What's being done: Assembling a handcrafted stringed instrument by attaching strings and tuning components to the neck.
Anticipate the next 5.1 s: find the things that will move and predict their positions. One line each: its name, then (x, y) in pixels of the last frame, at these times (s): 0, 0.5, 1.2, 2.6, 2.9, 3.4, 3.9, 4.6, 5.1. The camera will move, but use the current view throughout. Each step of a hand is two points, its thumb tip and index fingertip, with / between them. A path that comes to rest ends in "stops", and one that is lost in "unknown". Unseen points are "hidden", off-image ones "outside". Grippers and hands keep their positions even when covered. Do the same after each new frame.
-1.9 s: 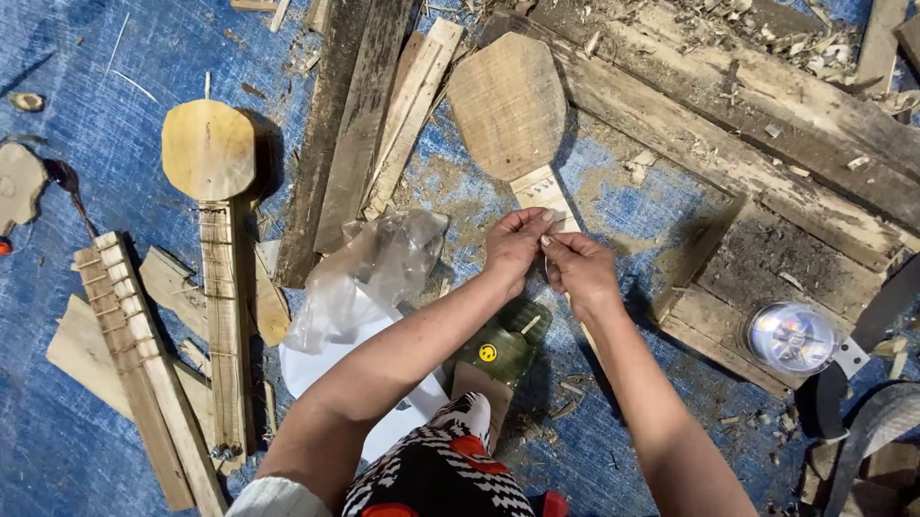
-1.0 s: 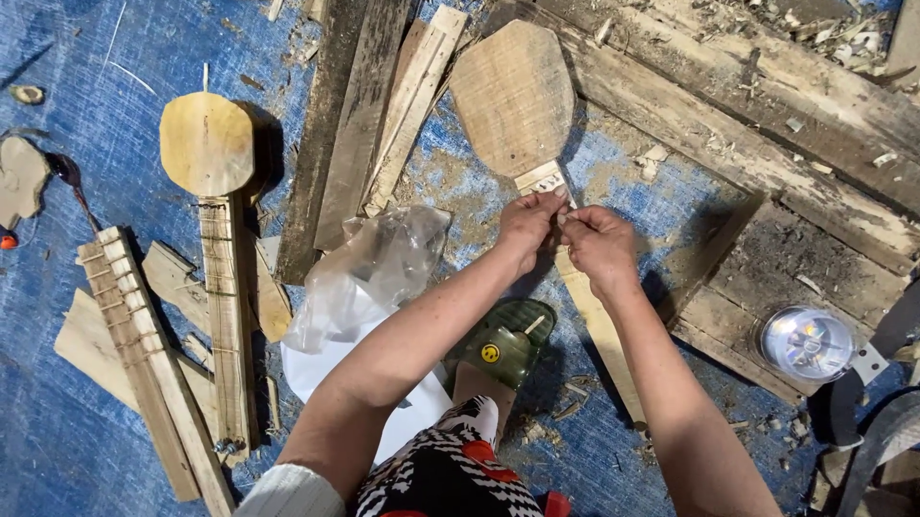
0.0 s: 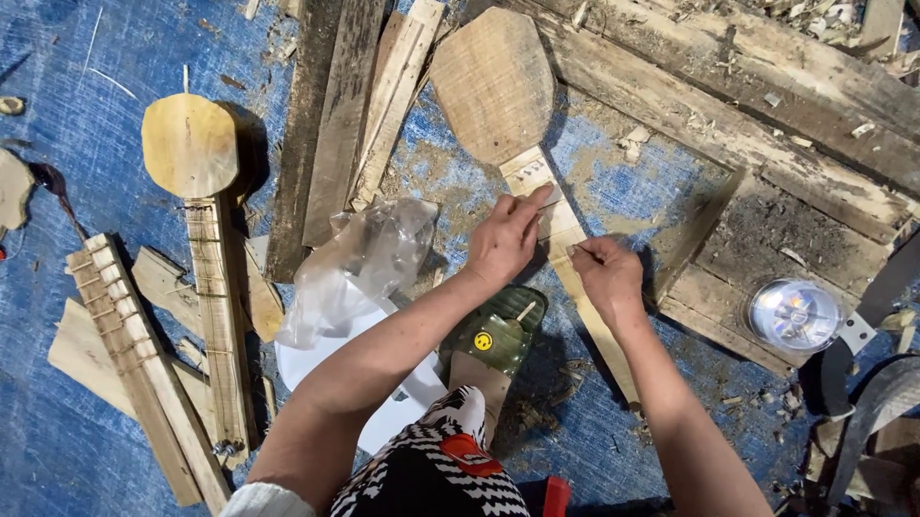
thin clear nylon string: (562, 230) (558, 234) (559, 235) (641, 339) (668, 377) (678, 401) (686, 413) (719, 449) (729, 445)
left hand: (534, 219)/(549, 189) (530, 222)/(532, 182) (537, 224)/(537, 170) (612, 317)/(627, 305) (641, 360)/(654, 358) (641, 397)/(659, 390) (661, 402)/(682, 398) (701, 439)/(715, 438) (718, 437)/(724, 431)
right hand: (576, 252)/(577, 249) (574, 264)/(573, 261) (571, 263)/(570, 260) (661, 357)/(661, 347) (683, 393)/(680, 383) (695, 426)/(700, 421) (696, 425)/(701, 419) (728, 453)/(732, 444) (738, 449)/(746, 441)

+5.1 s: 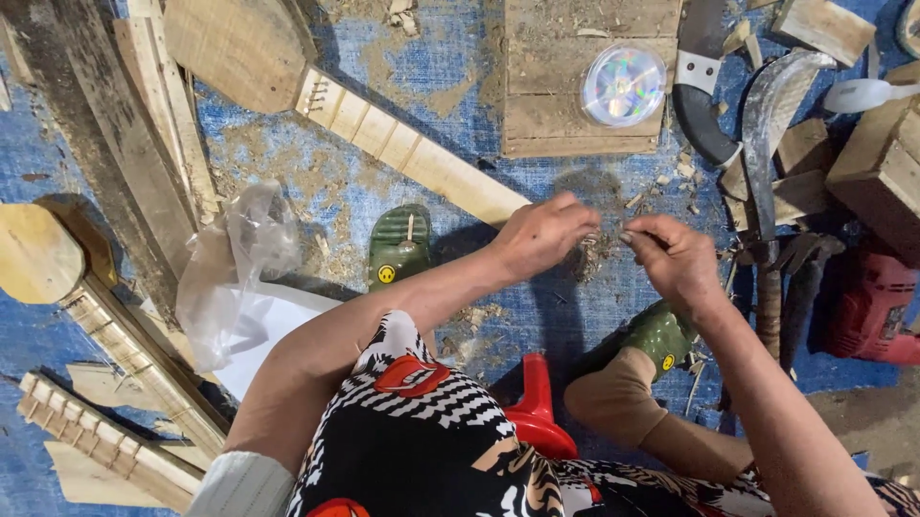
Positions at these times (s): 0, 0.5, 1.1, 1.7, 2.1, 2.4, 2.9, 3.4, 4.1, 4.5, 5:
curved machete with wooden handle: (766, 241) (766, 241) (766, 241) (766, 241) (748, 223) (764, 216) (760, 214) (627, 261) stops
thin clear nylon string: (612, 234) (616, 231) (637, 219) (618, 215) (574, 182) (560, 169) (552, 158) (569, 171) stops
left hand: (593, 232)/(598, 224) (583, 215)/(588, 218) (581, 188)/(602, 167) (603, 218)/(608, 214) (572, 185)/(575, 183) (556, 171)/(561, 167) (548, 160)/(554, 151) (560, 165)/(569, 156) stops
right hand: (628, 233)/(628, 222) (638, 228)/(637, 219) (650, 218)/(644, 211) (645, 205)/(644, 178) (741, 165)/(766, 158) (749, 164)/(773, 155) (757, 164)/(767, 150) (590, 218)/(586, 161) (589, 203)/(583, 158) stops

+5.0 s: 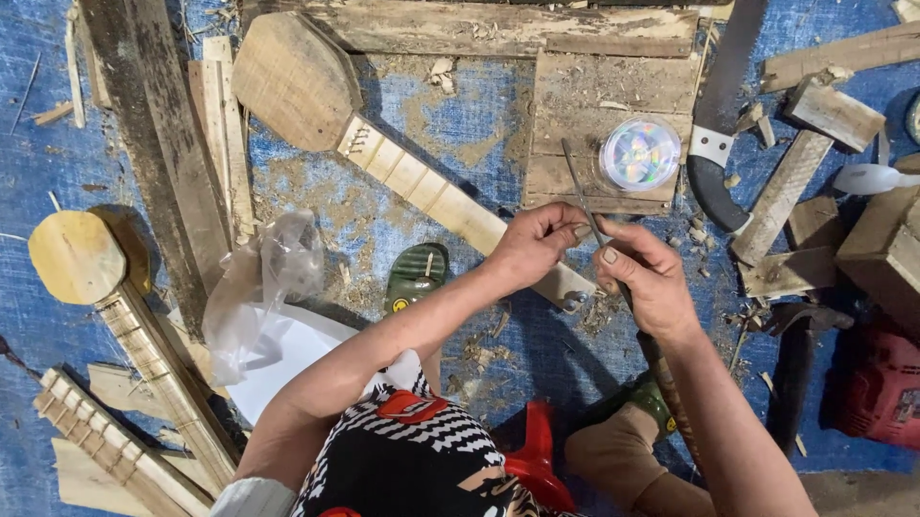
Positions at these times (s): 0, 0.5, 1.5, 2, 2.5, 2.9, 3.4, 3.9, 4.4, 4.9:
curved machete with wooden handle: (637, 316) (640, 314) (748, 279) (757, 291) stops
thin clear nylon string: (589, 230) (604, 271) (619, 321) (620, 351) (579, 278) (587, 288) (602, 285) (593, 300) (575, 317) (561, 296)
left hand: (583, 224)/(590, 220) (601, 265)/(614, 263) (615, 320)/(623, 317) (632, 349)/(634, 349) (618, 362)/(619, 359) (605, 365)/(609, 355) (561, 353)/(566, 342) (543, 337)/(542, 328) (542, 327)/(539, 315) (542, 326)/(538, 307)
right hand: (605, 255)/(602, 224) (612, 243)/(611, 222) (767, 215)/(776, 211) (559, 249)/(558, 238) (582, 267)/(583, 276) (591, 280)/(594, 289) (609, 280)/(609, 278) (599, 304)/(599, 300) (583, 324)/(586, 320) (568, 292)/(569, 291)

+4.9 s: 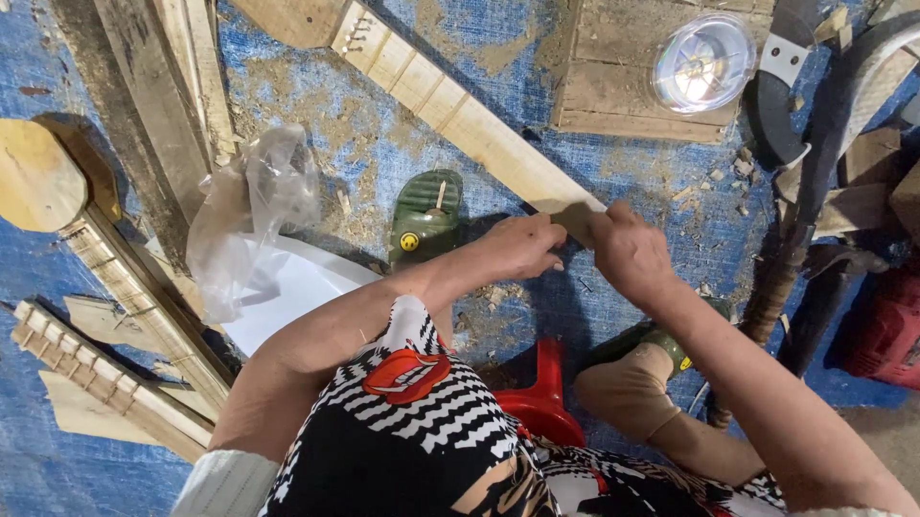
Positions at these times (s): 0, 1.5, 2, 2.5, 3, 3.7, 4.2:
thin clear nylon string: (585, 234) (587, 237) (630, 216) (610, 260) (585, 236) (645, 257) (591, 232)
left hand: (562, 266)/(558, 245) (555, 260)/(552, 237) (548, 257)/(547, 241) (549, 259)/(545, 245) (548, 257)/(545, 238) (432, 163)/(424, 147) (566, 216)/(572, 210)
right hand: (594, 230)/(595, 229) (596, 234)/(597, 234) (632, 208)/(632, 207) (617, 275)/(615, 272) (593, 232)/(591, 237) (638, 241)/(633, 241) (593, 252)/(590, 246)

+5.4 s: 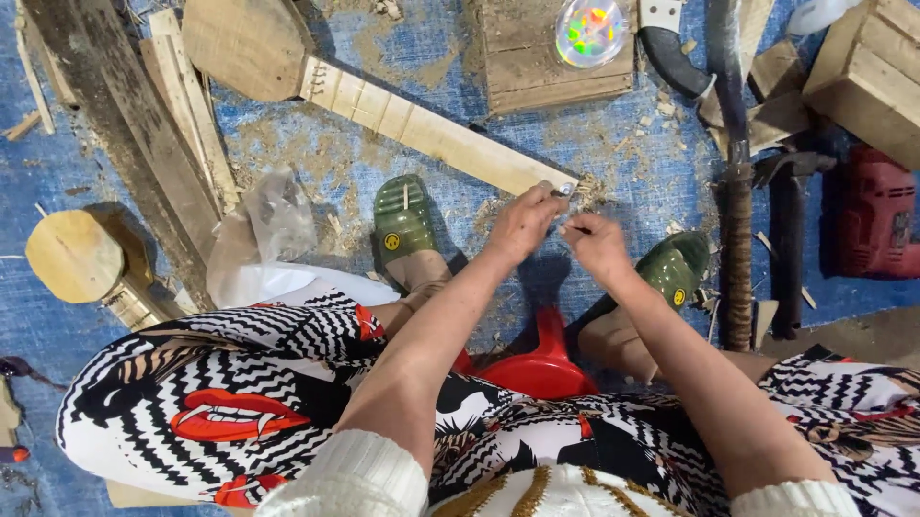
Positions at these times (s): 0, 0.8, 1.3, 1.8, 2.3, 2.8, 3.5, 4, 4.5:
thin clear nylon string: (562, 217) (567, 193) (572, 181) (581, 178) (581, 174) (582, 174) (577, 174) stops
left hand: (558, 210)/(566, 205) (544, 185)/(548, 182) (548, 174)/(551, 174) (570, 170)/(577, 169) (577, 180)/(579, 178) (575, 168)/(580, 169) (575, 167)/(578, 169) stops
right hand: (565, 225)/(565, 223) (580, 194)/(586, 184) (587, 178)/(587, 178) (593, 180)/(590, 173) (591, 167)/(586, 164) (588, 173)/(589, 160) (577, 179)/(581, 173) (589, 170)/(593, 165) (446, 408)/(454, 410)

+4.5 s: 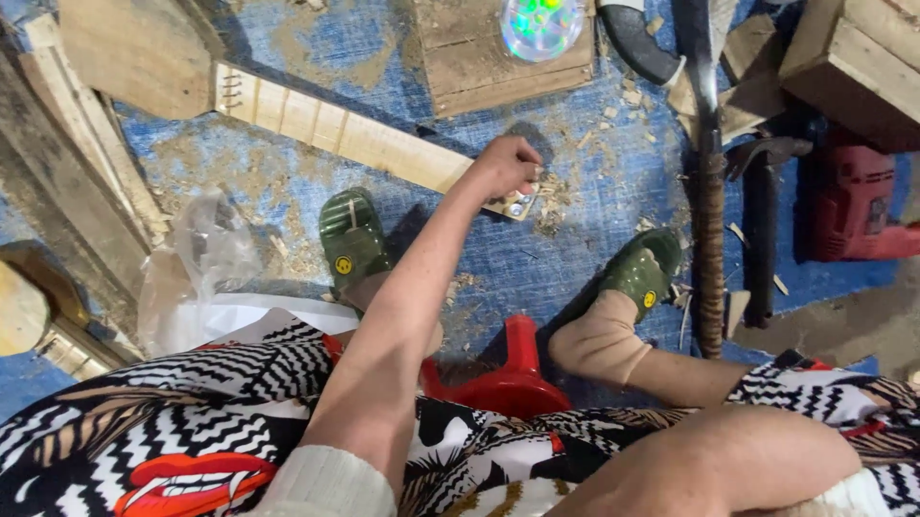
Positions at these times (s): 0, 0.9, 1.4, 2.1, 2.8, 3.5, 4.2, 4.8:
left hand: (537, 168)/(541, 162) (528, 171)/(536, 160) (532, 169)/(538, 160) (537, 168)/(541, 161) (536, 169)/(539, 161) (534, 167)/(539, 161) (526, 162)/(529, 157) (517, 154)/(522, 149)
right hand: outside (546, 179)/(549, 174) (530, 180)/(539, 175) (542, 181)/(545, 173) (548, 182)/(548, 172) (549, 183)/(546, 174) (548, 184)/(550, 179) (555, 195)/(554, 192)

